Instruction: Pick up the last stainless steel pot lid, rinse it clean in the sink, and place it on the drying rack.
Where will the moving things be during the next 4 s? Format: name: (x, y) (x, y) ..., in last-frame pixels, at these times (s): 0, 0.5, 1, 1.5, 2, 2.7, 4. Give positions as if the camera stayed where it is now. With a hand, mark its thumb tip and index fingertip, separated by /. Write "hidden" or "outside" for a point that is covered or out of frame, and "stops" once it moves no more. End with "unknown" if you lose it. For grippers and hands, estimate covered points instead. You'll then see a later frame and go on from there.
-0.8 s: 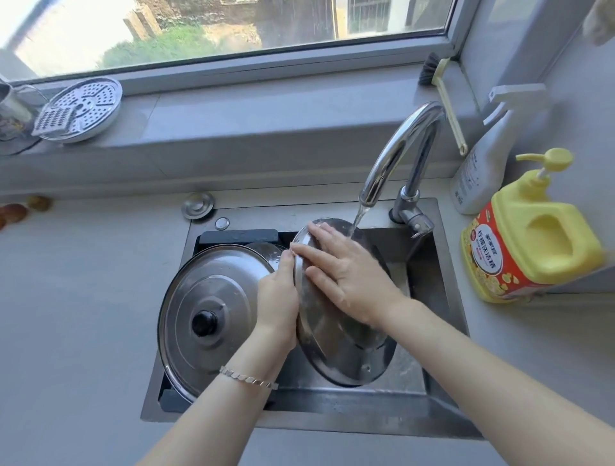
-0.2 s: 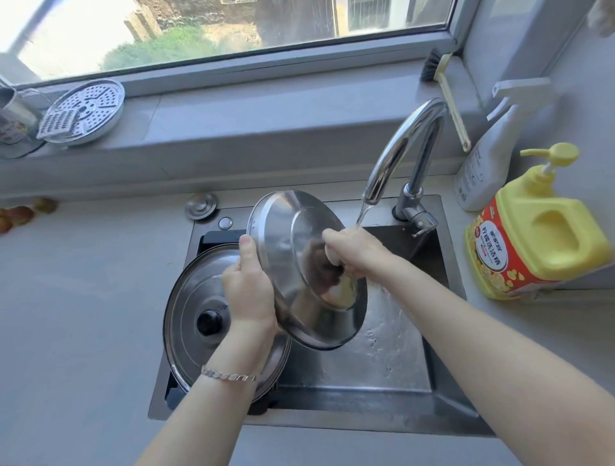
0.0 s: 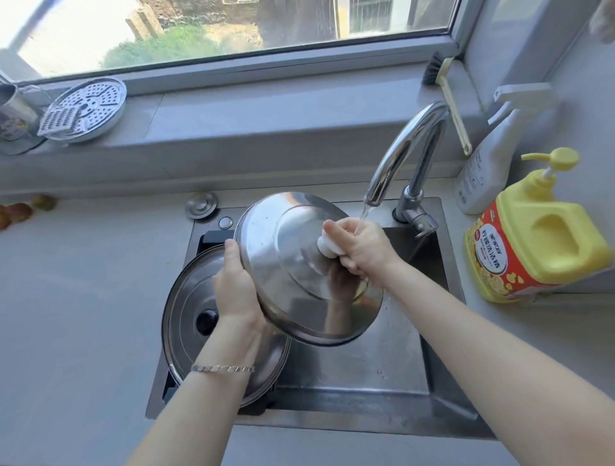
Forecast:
steel pot lid with white knob: (309, 268) (364, 292) (365, 269) (378, 317) (387, 283) (336, 304) (405, 319)
left hand: (234, 234)/(262, 246) (285, 264)/(306, 276) (289, 268)/(312, 270) (329, 274)/(328, 288) (306, 268)/(333, 281) (295, 291)/(295, 291) (381, 312)/(367, 287)
right hand: (322, 219)/(330, 235) (423, 256)/(410, 266) (446, 230)/(432, 230) (413, 302)/(393, 322) (441, 223)/(429, 239) (397, 251)/(394, 251) (453, 282)/(452, 288)

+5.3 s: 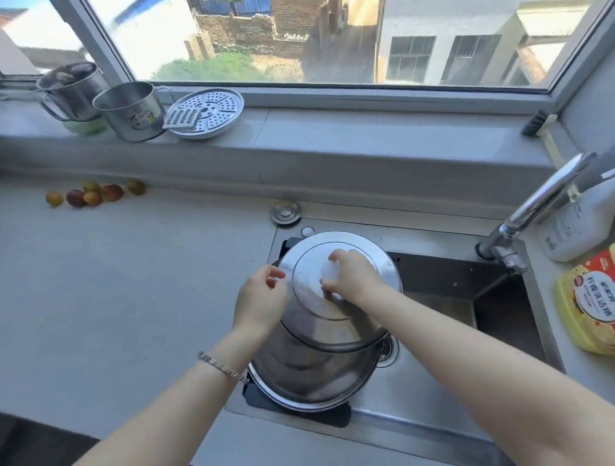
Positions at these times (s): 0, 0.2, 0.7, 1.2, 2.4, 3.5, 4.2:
steel pot lid with white knob: (336, 290) (324, 288) (315, 286) (276, 293) (331, 290) (343, 295) (327, 272)
left hand: (280, 278)/(286, 276) (264, 281)/(271, 276) (273, 285)/(280, 282) (305, 327)/(309, 315) (329, 280)/(335, 259) (358, 293)/(363, 263) (334, 265)/(332, 240)
right hand: (320, 279)/(330, 255) (311, 274)/(320, 256) (312, 284)/(323, 262) (356, 313)/(354, 299) (392, 304)/(391, 283) (387, 307)/(394, 296) (363, 280)/(368, 269)

